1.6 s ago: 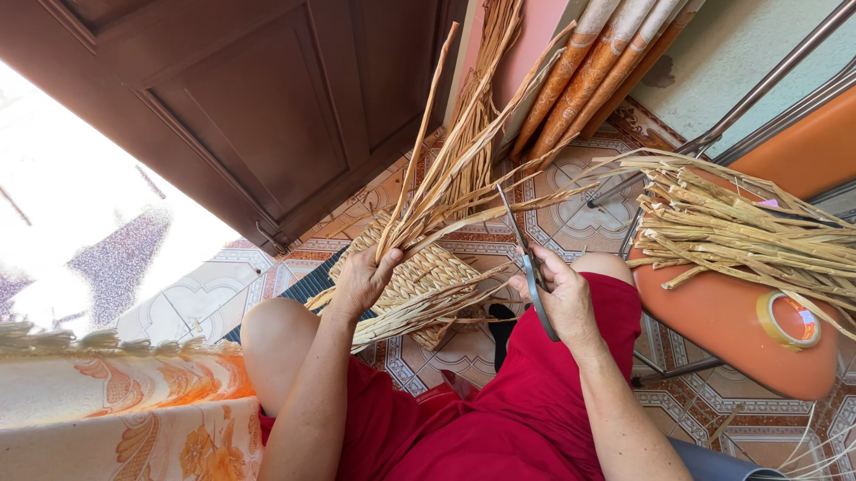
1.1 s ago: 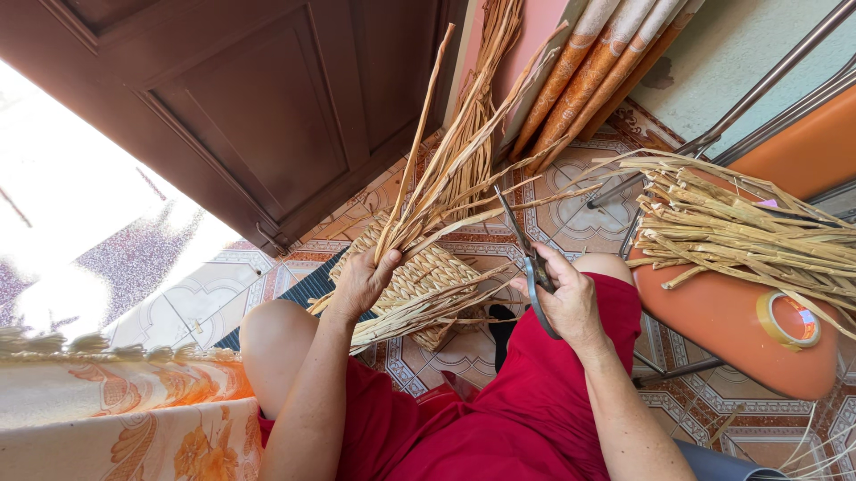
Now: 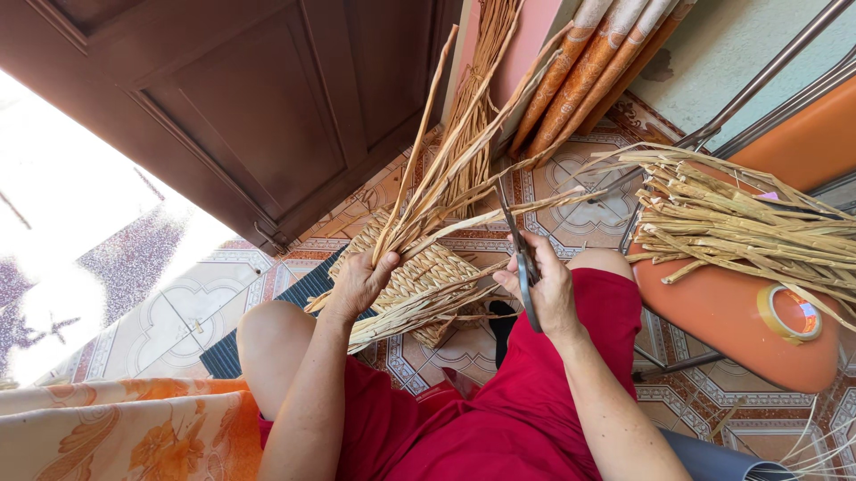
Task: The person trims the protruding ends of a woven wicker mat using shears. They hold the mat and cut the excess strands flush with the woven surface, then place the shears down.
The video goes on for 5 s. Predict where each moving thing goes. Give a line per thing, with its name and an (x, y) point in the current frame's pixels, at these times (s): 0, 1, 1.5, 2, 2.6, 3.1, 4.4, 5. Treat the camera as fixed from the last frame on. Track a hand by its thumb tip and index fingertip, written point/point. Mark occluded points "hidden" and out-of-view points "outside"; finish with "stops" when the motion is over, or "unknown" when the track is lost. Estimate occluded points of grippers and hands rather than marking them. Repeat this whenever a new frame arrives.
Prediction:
dark metal shears: (518, 247) (574, 251) (578, 244) (557, 237) (593, 262) (542, 245) (572, 219) (572, 234)
bunch of dried straw strands: (417, 214) (405, 208) (408, 211) (424, 224) (432, 227) (433, 226) (452, 237) (452, 243)
left hand: (395, 252)/(389, 268) (385, 252)/(391, 266) (385, 256)/(389, 272) (397, 266)/(395, 282) (400, 267)/(390, 279) (396, 265)/(395, 271) (407, 274)/(395, 274) (406, 273)/(394, 275)
right hand: (495, 275)/(516, 238) (552, 266)/(561, 237) (557, 254)/(558, 237) (538, 248)/(539, 226) (560, 275)/(573, 242) (521, 269)/(545, 233) (544, 242)/(560, 208) (546, 254)/(559, 226)

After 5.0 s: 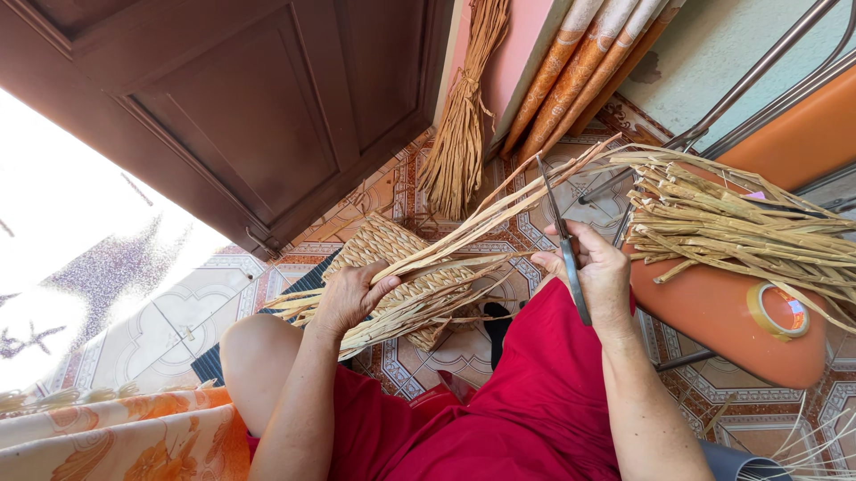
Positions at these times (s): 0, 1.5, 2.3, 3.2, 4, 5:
dark metal shears: (563, 235) (563, 237) (581, 228) (521, 269) stops
bunch of dried straw strands: (444, 246) (441, 248) (441, 251) (428, 242) (419, 243) (416, 238)
left hand: (398, 277)/(387, 279) (396, 282)/(382, 284) (398, 283)/(386, 283) (393, 277)/(387, 277) (386, 272)/(386, 292) (383, 265)/(379, 302)
right hand: (538, 256)/(550, 228) (536, 253)/(553, 226) (550, 242)/(563, 219) (499, 282)/(510, 256) (498, 276)/(509, 251) (498, 283)/(515, 251)

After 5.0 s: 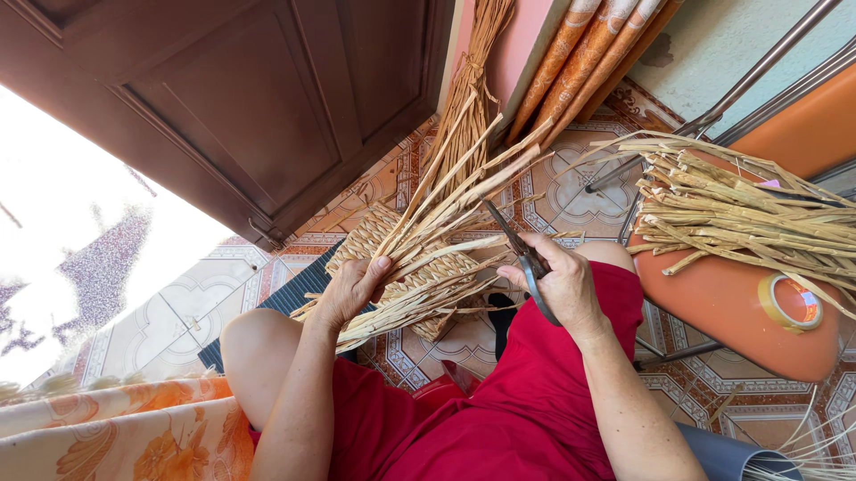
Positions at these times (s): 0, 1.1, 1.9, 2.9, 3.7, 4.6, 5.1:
dark metal shears: (524, 257) (517, 247) (485, 261) (580, 270) (761, 264) (790, 259) (784, 287)
bunch of dried straw strands: (417, 227) (420, 231) (357, 201) (591, 210) (788, 234) (777, 222) hidden
left hand: (385, 255)/(381, 293) (392, 260)/(380, 292) (391, 242)/(388, 257) (429, 218)/(433, 201) (399, 233)/(402, 226) (394, 234)/(397, 228) (362, 239)/(367, 236)
right hand: (501, 273)/(518, 241) (497, 268)/(512, 233) (467, 277)/(472, 250) (555, 258)/(568, 238) (815, 239)/(800, 241) (817, 248)/(808, 245) (802, 260)/(796, 256)

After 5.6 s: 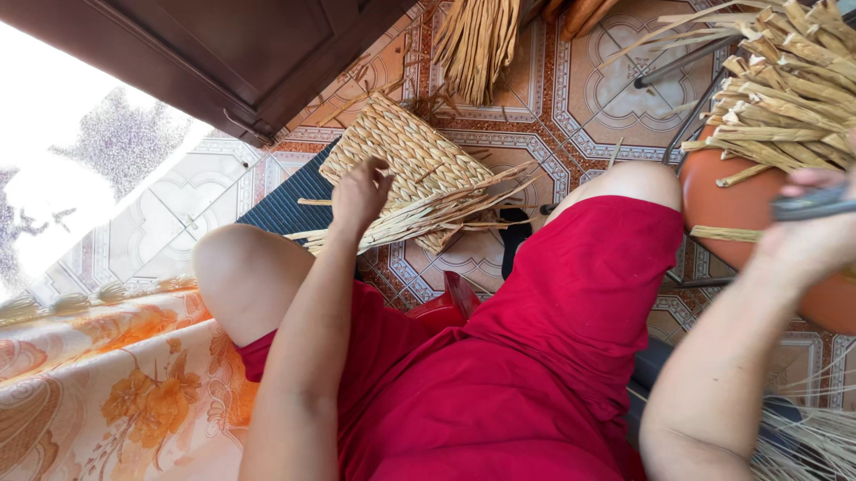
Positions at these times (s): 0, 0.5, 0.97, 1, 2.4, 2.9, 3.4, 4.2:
dark metal shears: (809, 204) (558, 85) (558, 90) (558, 90) (560, 85) (566, 81) (486, 107) (464, 127)
bunch of pale dried straw strands: (408, 220) (399, 204) (400, 207) (400, 208) (410, 212) (420, 41) (330, 81) (389, 91)
left hand: (390, 179)/(382, 171) (419, 237)/(409, 189) (415, 218)/(414, 208) (415, 218)/(414, 209) (430, 222)/(430, 201) (409, 117)/(396, 84) (389, 120)/(385, 117) (444, 128)/(441, 124)
right hand: (850, 167)/outside (537, 109)/(549, 79) (538, 113)/(550, 85) (538, 113)/(550, 85) (540, 110)/(551, 82) (547, 105)/(556, 77) (471, 131)/(480, 101) (449, 156)/(460, 120)

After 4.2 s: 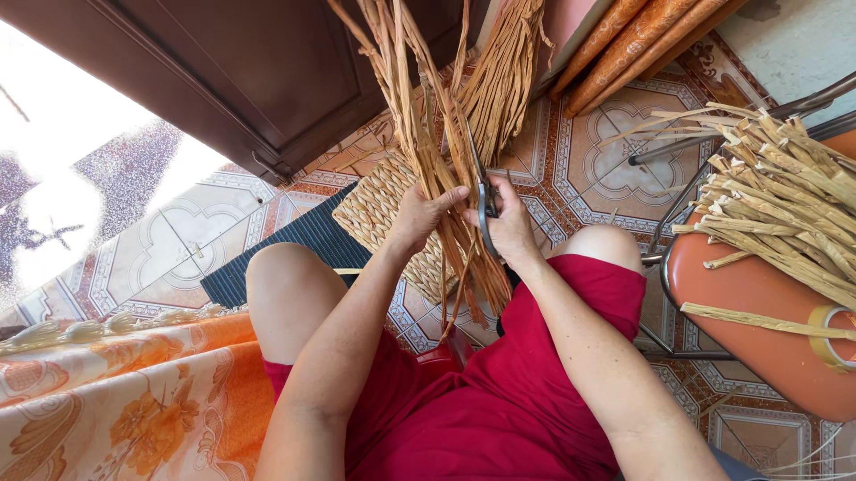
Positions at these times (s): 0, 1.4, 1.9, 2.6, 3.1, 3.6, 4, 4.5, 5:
dark metal shears: (481, 190) (530, 169) (509, 207) (519, 185) (575, 192) (582, 204) (650, 222) (700, 220) (650, 231)
bunch of pale dried straw strands: (431, 160) (374, 111) (275, 112) (276, 170) (387, 134) (418, 149) (433, 164) (447, 181) (387, 165)
small bunch of dried straw strands: hidden (523, 139) (501, 199) (484, 223) stops
left hand: (464, 190)/(460, 185) (411, 165)/(405, 173) (343, 127)/(350, 133) (279, 153)/(274, 143) (400, 204)/(406, 184) (410, 206)/(412, 212) (416, 220)/(412, 221) (420, 230)/(412, 227) (345, 220)/(341, 211)
right hand: (465, 215)/(478, 182) (503, 175)/(531, 156) (497, 194)/(505, 198) (504, 194)/(508, 181) (556, 208)/(569, 173) (555, 227)/(583, 188) (608, 237)/(649, 205) (659, 236)/(683, 206) (621, 241)/(631, 218)

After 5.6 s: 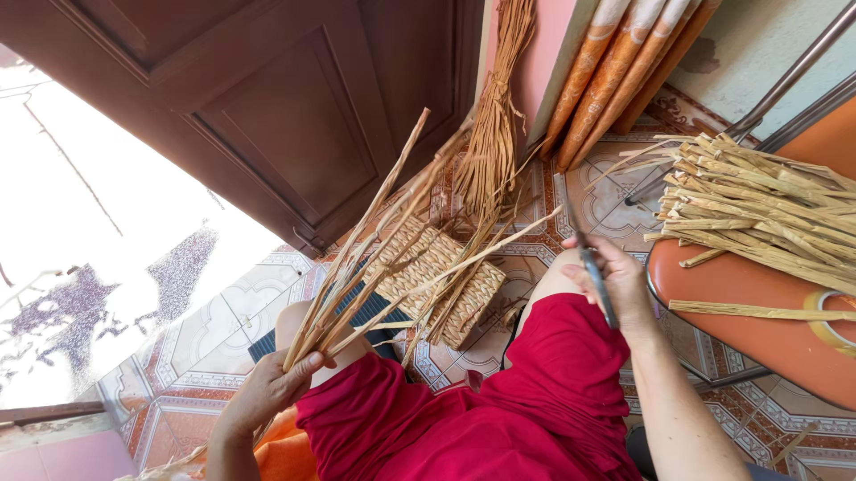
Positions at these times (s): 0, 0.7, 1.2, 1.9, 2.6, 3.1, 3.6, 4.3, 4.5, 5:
dark metal shears: (586, 257) (588, 319) (573, 325) (573, 320) (564, 318) (556, 307) (559, 305) (559, 286) (571, 286) (536, 326)
bunch of pale dried straw strands: (350, 283) (414, 323) (414, 338) (420, 352) (411, 344) (398, 333) (398, 327) (397, 336) stops
left hand: (320, 354)/(330, 368) (360, 390)/(360, 374) (361, 400)/(359, 385) (370, 410)/(366, 393) (368, 409)/(365, 386) (350, 401)/(354, 389) (348, 397)/(352, 395) (352, 400)/(353, 405) stops
right hand: (566, 273)/(568, 244) (571, 353)/(566, 314) (559, 355)/(547, 323) (554, 343)/(545, 311) (545, 344)/(539, 314) (539, 333)/(534, 305) (542, 333)/(539, 303) (540, 308)/(540, 284) (552, 311)/(551, 288) (521, 349)/(516, 324)

